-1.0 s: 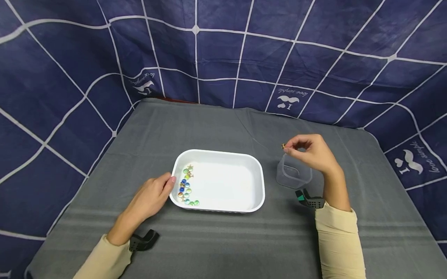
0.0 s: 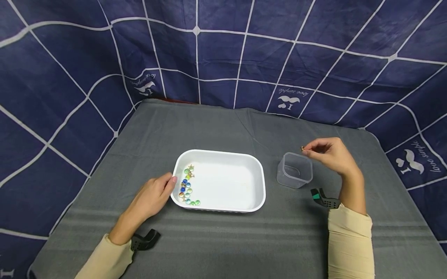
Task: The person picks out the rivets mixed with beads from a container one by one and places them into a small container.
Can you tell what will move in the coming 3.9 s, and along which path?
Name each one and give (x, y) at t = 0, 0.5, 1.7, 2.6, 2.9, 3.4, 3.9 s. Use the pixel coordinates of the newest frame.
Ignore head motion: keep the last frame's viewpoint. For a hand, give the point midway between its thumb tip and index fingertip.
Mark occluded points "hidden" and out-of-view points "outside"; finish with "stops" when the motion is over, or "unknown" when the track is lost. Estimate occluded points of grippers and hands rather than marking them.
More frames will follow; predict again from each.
right hand: (305, 152) (307, 152) (259, 149) (240, 152) (232, 151) (220, 153) (209, 154)

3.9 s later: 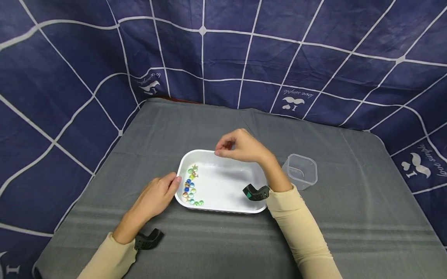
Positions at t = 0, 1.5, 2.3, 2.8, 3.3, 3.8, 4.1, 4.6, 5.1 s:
right hand: (214, 154) (185, 173) (185, 191) (184, 198) (182, 202) stops

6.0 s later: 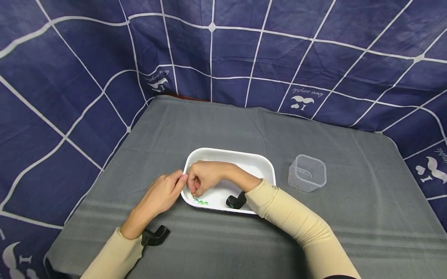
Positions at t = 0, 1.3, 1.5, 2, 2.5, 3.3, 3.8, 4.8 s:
small brass rivet: (193, 195) (197, 186) (197, 185) (200, 179) (205, 175) (219, 168) (226, 166) (246, 159)
right hand: (192, 198) (195, 187) (196, 185) (199, 180) (205, 176) (219, 170) (227, 168) (247, 161)

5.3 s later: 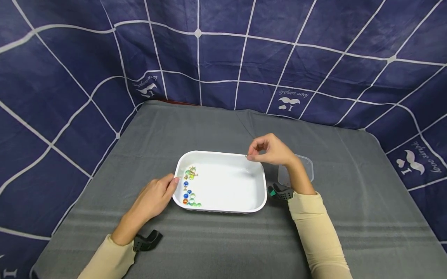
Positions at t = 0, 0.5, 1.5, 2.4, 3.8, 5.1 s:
small brass rivet: (247, 157) (257, 153) (290, 144) (308, 145) (289, 168) (289, 168)
right hand: (248, 158) (260, 154) (292, 146) (309, 147) (290, 147) (252, 146)

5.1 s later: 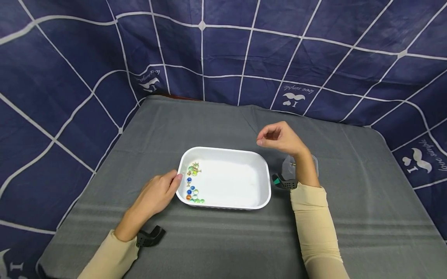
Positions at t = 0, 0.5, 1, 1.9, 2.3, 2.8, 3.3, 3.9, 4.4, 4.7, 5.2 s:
right hand: (257, 143) (241, 140) (223, 138) (203, 148) (198, 152) (193, 164) (189, 174) (188, 182) (187, 187) (186, 188) (183, 189)

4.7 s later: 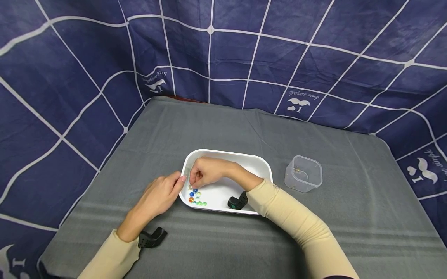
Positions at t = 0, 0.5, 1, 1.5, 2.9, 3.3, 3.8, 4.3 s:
small brass rivet: (191, 188) (192, 188) (192, 188) (192, 188) (196, 175) (198, 172) (198, 169) (201, 167)
right hand: (189, 190) (187, 190) (187, 191) (191, 191) (195, 176) (196, 173) (197, 171) (199, 168)

